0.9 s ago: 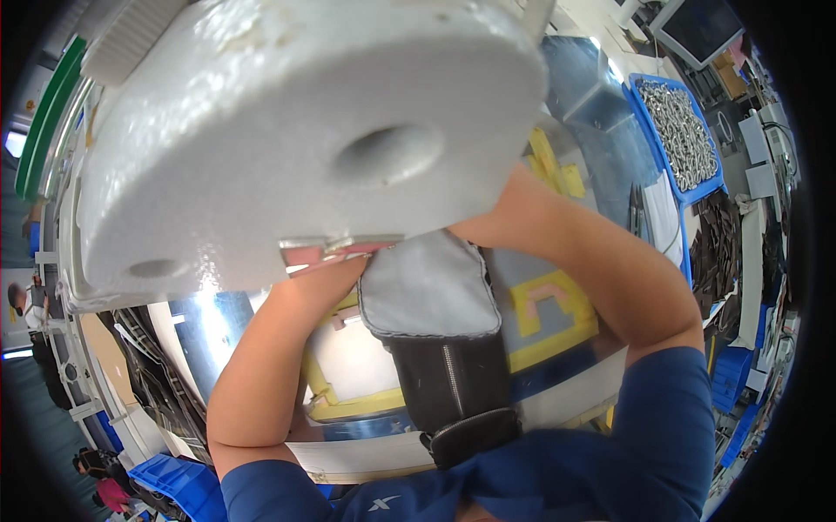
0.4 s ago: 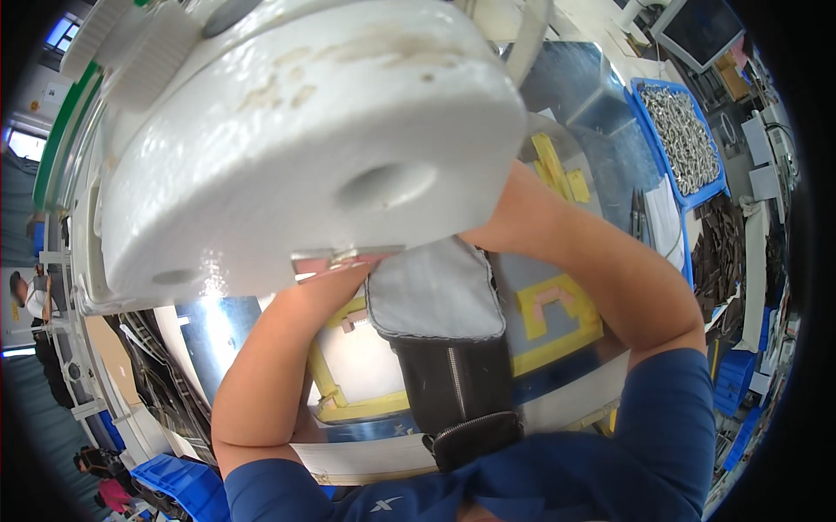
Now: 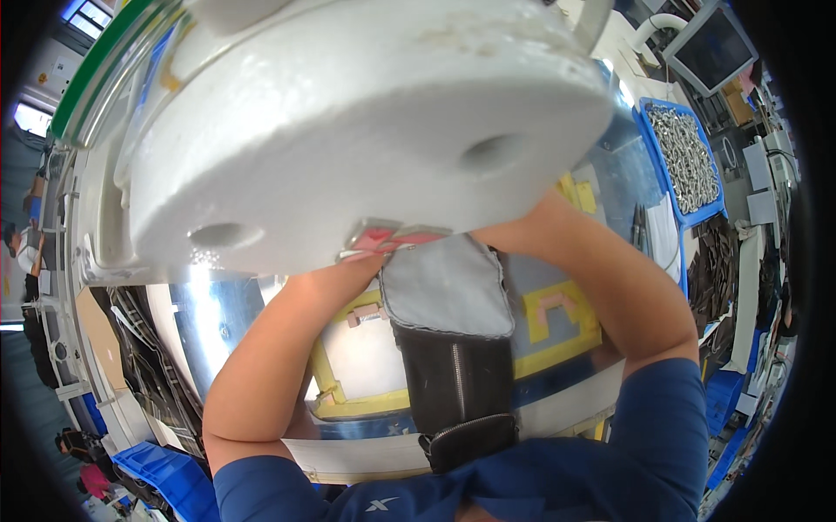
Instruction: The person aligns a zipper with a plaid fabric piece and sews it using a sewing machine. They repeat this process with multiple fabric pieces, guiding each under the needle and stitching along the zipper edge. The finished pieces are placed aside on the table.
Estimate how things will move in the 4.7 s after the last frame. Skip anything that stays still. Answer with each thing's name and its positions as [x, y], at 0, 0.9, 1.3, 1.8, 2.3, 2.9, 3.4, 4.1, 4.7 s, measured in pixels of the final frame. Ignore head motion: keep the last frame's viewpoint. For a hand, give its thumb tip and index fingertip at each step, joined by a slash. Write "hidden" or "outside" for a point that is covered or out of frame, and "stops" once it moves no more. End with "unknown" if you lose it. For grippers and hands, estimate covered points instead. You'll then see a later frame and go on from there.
left hand: [376, 239]/[373, 222] [382, 292]/[361, 261] [458, 351]/[437, 285] [439, 351]/[426, 284] [436, 350]/[422, 287] [430, 355]/[414, 290] [441, 360]/[439, 285] [441, 452]/[457, 426] [445, 478]/[467, 469]
right hand: [451, 202]/[467, 203] [466, 208]/[464, 205] [457, 206]/[460, 201] [444, 206]/[420, 187] [452, 213]/[436, 195] [433, 208]/[417, 190] [456, 201]/[457, 196] [470, 295]/[480, 254] [652, 279]/[666, 259]

